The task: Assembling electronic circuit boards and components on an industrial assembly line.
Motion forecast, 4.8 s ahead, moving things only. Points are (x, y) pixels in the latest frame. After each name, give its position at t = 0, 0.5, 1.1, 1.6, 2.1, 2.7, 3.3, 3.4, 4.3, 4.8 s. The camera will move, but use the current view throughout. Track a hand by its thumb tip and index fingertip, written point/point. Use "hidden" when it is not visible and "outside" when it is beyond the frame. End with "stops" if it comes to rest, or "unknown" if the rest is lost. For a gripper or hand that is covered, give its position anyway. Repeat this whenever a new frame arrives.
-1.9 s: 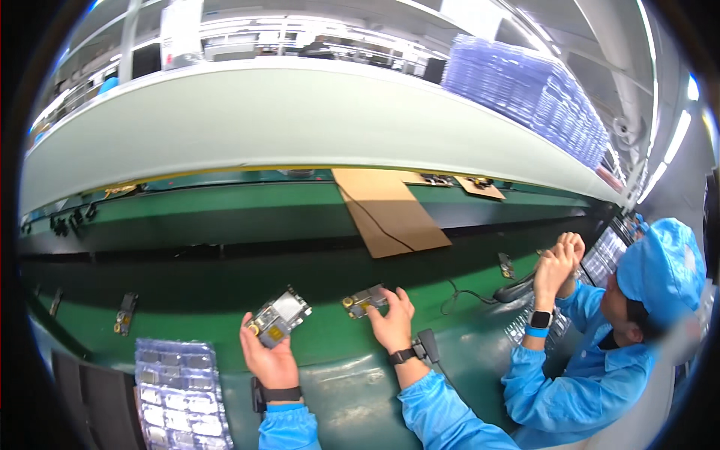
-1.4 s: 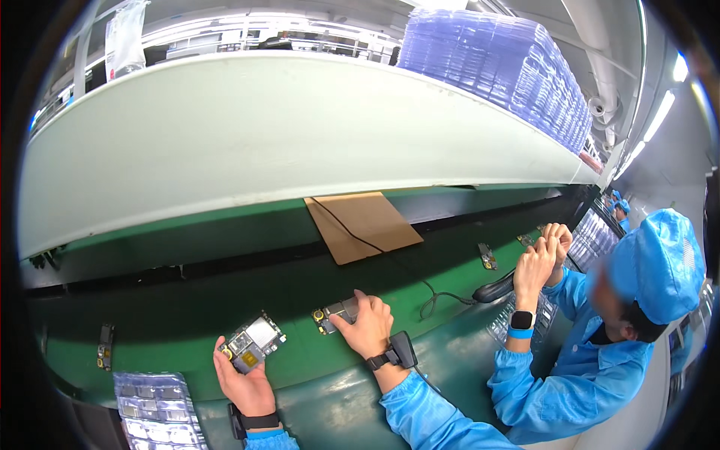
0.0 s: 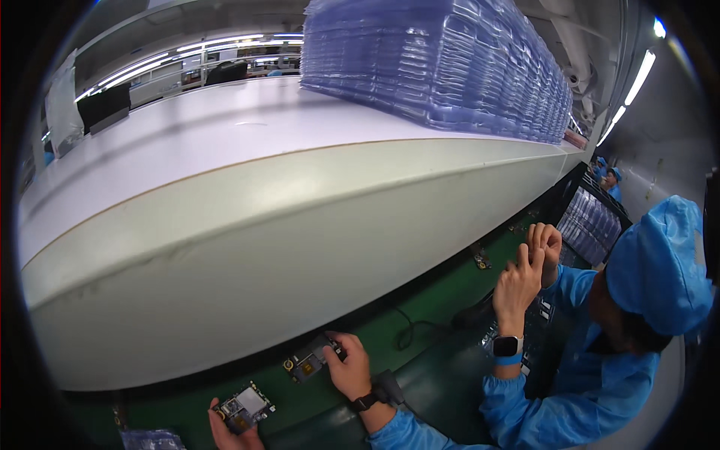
circuit board with yellow ring: (244, 407) (254, 398) (281, 381) (281, 378) (278, 383) (287, 410) (276, 420) (272, 420) (267, 419) hidden
circuit board with yellow ring: (313, 357) (329, 351) (367, 327) stops
left hand: (209, 412)/(217, 395) (217, 407)/(222, 393) (252, 385)/(257, 374) (250, 382)/(258, 369) (243, 390)/(250, 380) (260, 398)/(264, 388) (265, 410)/(267, 413) (260, 410)/(264, 413) (248, 410)/(255, 420) (242, 410)/(248, 420)
right hand: (325, 348)/(331, 334) (332, 350)/(335, 331) outside outside outside (289, 399)/(284, 386) (285, 411)/(281, 407) (280, 413)/(277, 410) (285, 419)/(278, 409) (282, 426)/(276, 416)

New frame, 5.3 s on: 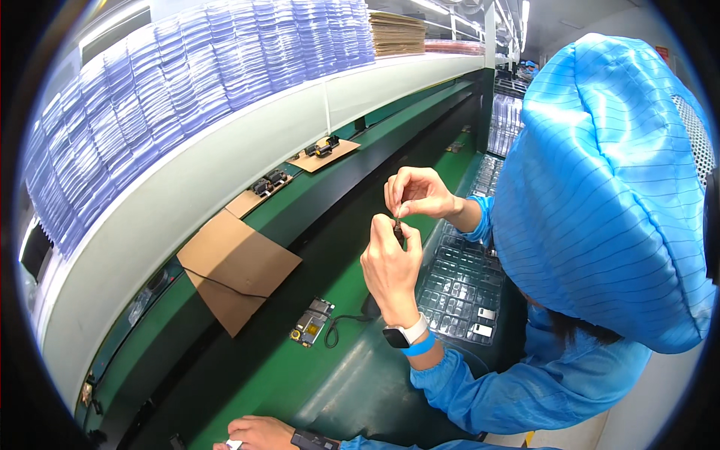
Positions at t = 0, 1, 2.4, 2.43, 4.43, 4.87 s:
small metal shield cover: (234, 444) (232, 433) outside outside outside outside
left hand: (222, 444)/(232, 449) outside/(212, 435) outside/(213, 449) outside/(214, 449) outside outside/(210, 448)
right hand: (241, 447)/(235, 441) (248, 439)/(236, 432) outside outside outside/(233, 447) outside/(234, 447)

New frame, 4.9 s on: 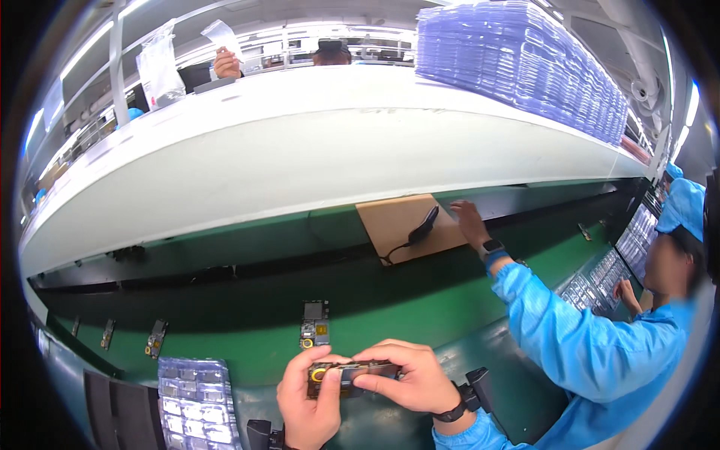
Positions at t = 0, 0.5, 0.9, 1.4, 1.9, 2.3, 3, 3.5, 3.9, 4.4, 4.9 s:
circuit board with yellow ring: (352, 377) (369, 379) (370, 384) (376, 390) (296, 343) (313, 333) (374, 309) stops
small metal shield cover: (352, 375) (349, 384) (343, 381) (342, 382) (267, 345) (269, 341) hidden hidden hidden hidden hidden
left hand: (335, 370)/(326, 346) (352, 380)/(331, 353) (344, 376)/(331, 352) (338, 379)/(328, 352) (283, 347)/(263, 329) (300, 346)/(282, 324) (316, 334)/(304, 320) (304, 326)/(297, 316) (291, 321)/(286, 311) (283, 323)/(282, 312) (295, 321)/(292, 312)
right hand: (361, 377)/(359, 357) (372, 383)/(369, 364) (370, 382)/(368, 362) (377, 373)/(372, 349) (386, 336)/(392, 313) (373, 344)/(377, 327) outside/(202, 449) outside outside outside outside

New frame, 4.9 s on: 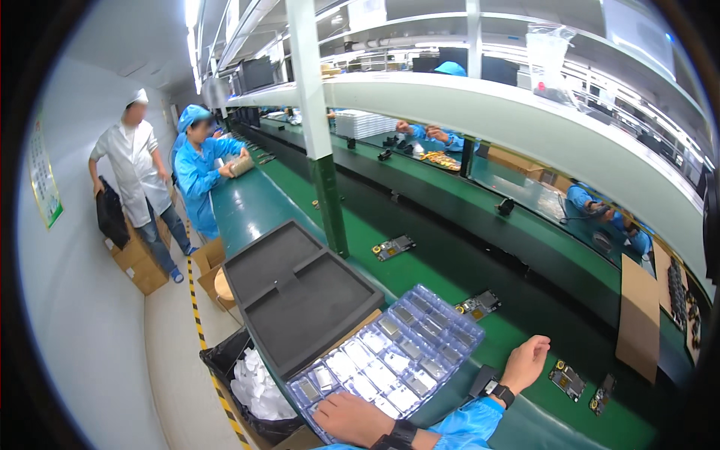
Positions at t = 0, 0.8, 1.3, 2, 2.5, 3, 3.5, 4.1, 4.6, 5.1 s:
circuit board with yellow ring: (479, 305) (479, 305) (479, 305) (479, 305) (479, 305) (529, 333) (537, 339) (638, 382) (651, 382) (653, 381)
small metal shield cover: hidden (540, 422) (529, 429) (532, 427) (542, 424) (542, 422) (542, 422) (591, 404) (596, 405) (596, 407)
left hand: (545, 347)/(546, 339) (537, 356)/(541, 347) (513, 350)/(509, 331) (522, 348)/(523, 331) (523, 347)/(525, 331) (515, 348)/(516, 327) (521, 353)/(523, 326) (582, 378)/(594, 358) (589, 403)/(605, 378) (592, 405)/(608, 381)
right hand: (327, 423)/(325, 417) (544, 427)/(548, 420) (537, 434)/(539, 427) (540, 433)/(542, 425) (543, 432)/(547, 425) (543, 432)/(550, 423) (546, 432)/(551, 425) (589, 422)/(600, 412) (594, 424)/(603, 413) unknown

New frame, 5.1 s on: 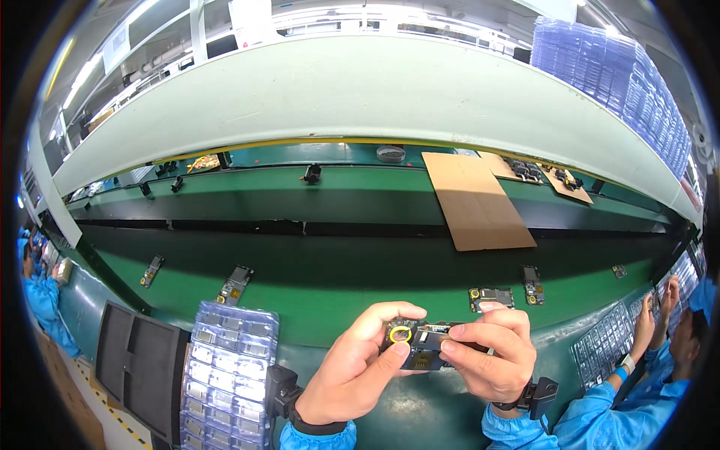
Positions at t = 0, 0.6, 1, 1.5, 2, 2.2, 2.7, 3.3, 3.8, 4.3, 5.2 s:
circuit board with yellow ring: (422, 344) (433, 345) (438, 344) (439, 343) (447, 343) (451, 344) (458, 347) (461, 353) (460, 361) (457, 359) (419, 301)
small metal shield cover: (430, 341) (432, 344) (433, 343) (431, 343) (434, 343) (435, 345) (441, 346) (451, 345) (447, 349) (448, 346) (415, 293)
left hand: (410, 349)/(418, 311) (416, 339)/(417, 317) (423, 338)/(414, 318) (421, 339)/(413, 317) (420, 341)/(413, 321) (427, 341)/(428, 322) (437, 339)/(428, 328) (437, 342)/(428, 304) (439, 353)/(438, 315) (433, 346)/(438, 311) (413, 307)/(388, 274)

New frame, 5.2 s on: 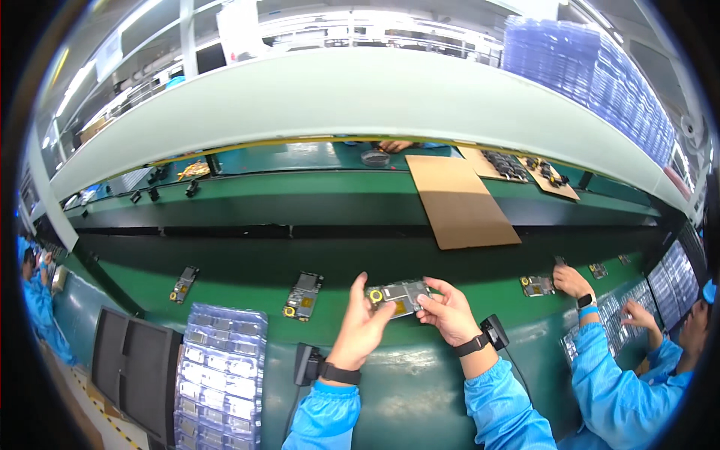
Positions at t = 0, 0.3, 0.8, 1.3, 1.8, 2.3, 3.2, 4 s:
circuit board with yellow ring: (398, 298) (403, 292) (433, 287) stops
small metal shield cover: (394, 291) (397, 287) (410, 286) (424, 285) (439, 283) stops
left hand: (392, 304)/(367, 274) (376, 308)/(352, 285) (382, 298)/(376, 285) (389, 294)/(383, 282) (375, 304)/(368, 289) (361, 300)/(354, 287) (359, 304)/(353, 290) (358, 309)/(352, 291)
right hand: (419, 298)/(421, 282) (428, 291)/(432, 280) (377, 343)/(370, 323) (205, 400)/(194, 386) (207, 350)/(205, 342) (236, 342)/(229, 326) (609, 305)/(618, 289) (187, 334)/(185, 317)

